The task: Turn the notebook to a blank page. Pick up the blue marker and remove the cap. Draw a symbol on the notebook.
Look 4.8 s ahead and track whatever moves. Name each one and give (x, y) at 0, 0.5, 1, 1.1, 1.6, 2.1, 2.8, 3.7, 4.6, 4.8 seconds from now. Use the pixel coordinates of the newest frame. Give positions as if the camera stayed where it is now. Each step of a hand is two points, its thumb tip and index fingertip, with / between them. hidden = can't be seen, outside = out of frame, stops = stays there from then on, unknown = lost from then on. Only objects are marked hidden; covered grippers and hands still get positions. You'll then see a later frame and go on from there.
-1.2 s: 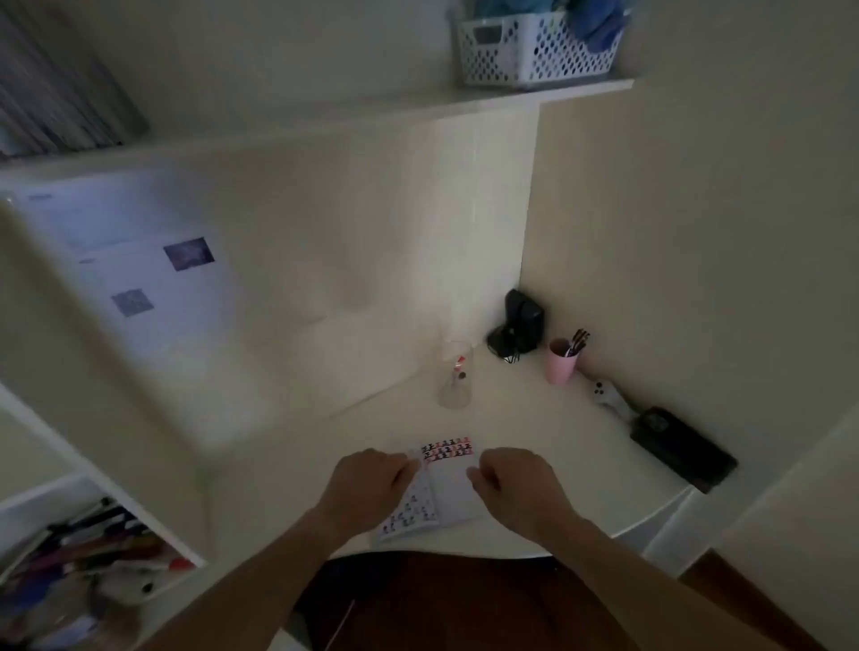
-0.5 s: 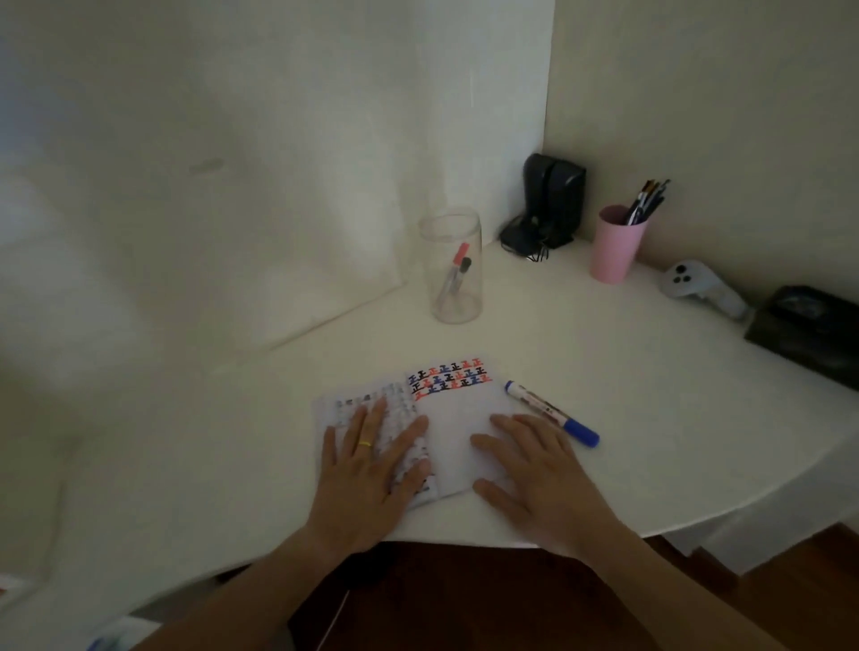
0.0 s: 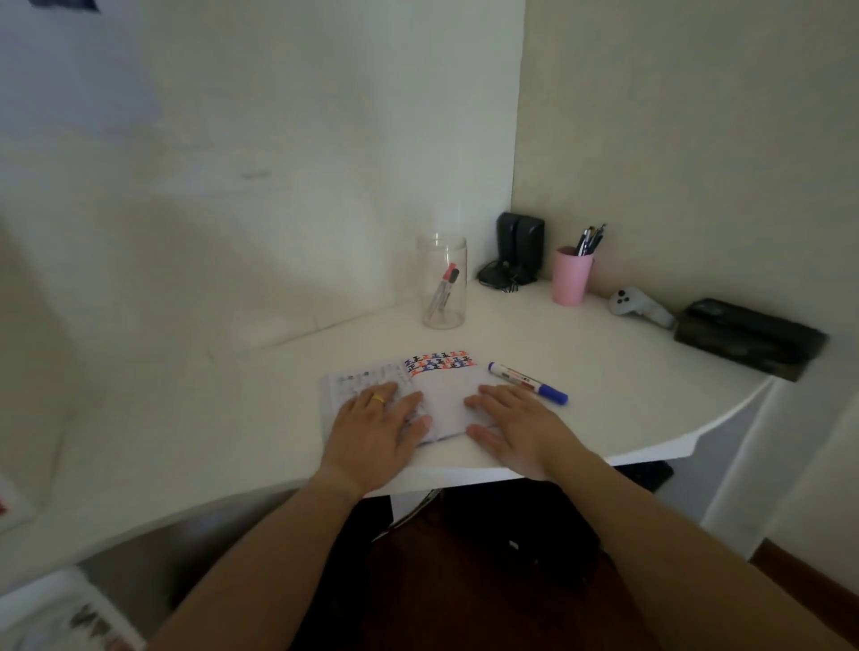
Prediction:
blue marker with white barrel: (519, 378) (493, 360) (468, 342) (445, 336) (420, 332) (433, 330) (433, 319) (446, 338) (445, 348) (446, 347)
blue marker cap: (553, 395) hidden hidden hidden (438, 355) (398, 347) (404, 338) (390, 364) stops
left hand: (423, 422)/(413, 403) (428, 419)/(422, 402) (423, 397)/(425, 385) (415, 379)/(413, 366) (390, 349)/(394, 353) (406, 348)/(404, 340) (406, 338)/(398, 352) (395, 370)/(403, 359) stops
right hand: (471, 425)/(468, 400) (490, 396)/(491, 365) (485, 355)/(479, 345) (457, 342)/(452, 335) (417, 331)/(410, 343) (417, 337)/(418, 333) (415, 320)/(411, 335) (426, 348)/(425, 351) (425, 361)/(423, 361) (426, 361)/(424, 361)

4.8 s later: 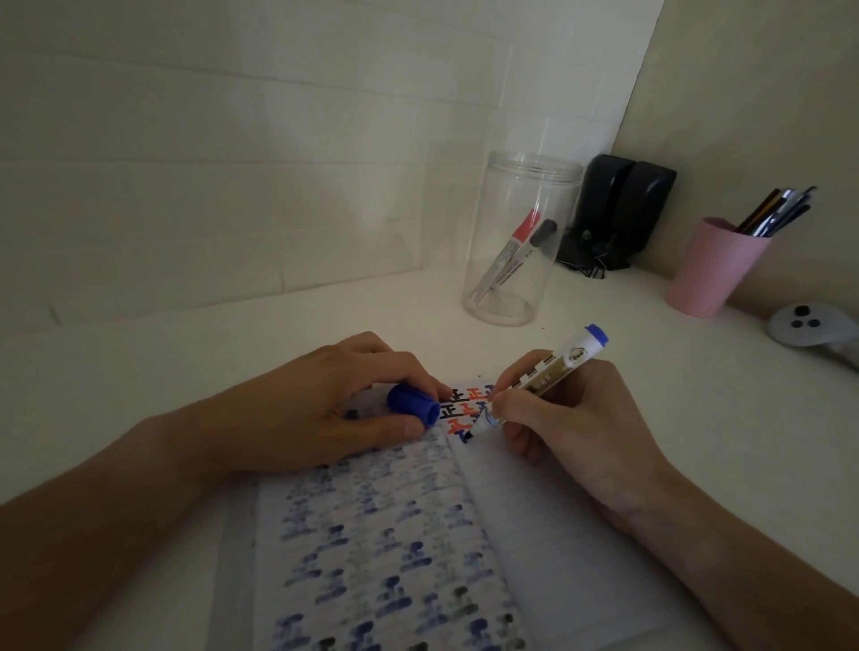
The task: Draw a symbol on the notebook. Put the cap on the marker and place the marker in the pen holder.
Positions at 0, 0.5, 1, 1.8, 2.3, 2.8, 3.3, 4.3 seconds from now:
blue marker with white barrel: (540, 380) (536, 382) (543, 379) (561, 335) (536, 338) (513, 357) (496, 376) (545, 373)
blue marker cap: (413, 405) (412, 405) (412, 406) (406, 372) (390, 332) (416, 341) (470, 331) (534, 293)
left hand: (420, 427)/(446, 403) (420, 426)/(446, 404) (420, 427)/(443, 405) (425, 388)/(429, 367) (396, 352)/(395, 313) (412, 354)/(421, 316) (446, 374)/(461, 341) (432, 377)/(439, 358)
right hand: (494, 404)/(494, 408) (486, 406)/(485, 407) (493, 409)/(494, 415) (546, 325)/(535, 311) (544, 341)/(515, 327) (505, 365)/(490, 342) (484, 394)/(460, 366) (537, 320)/(510, 329)

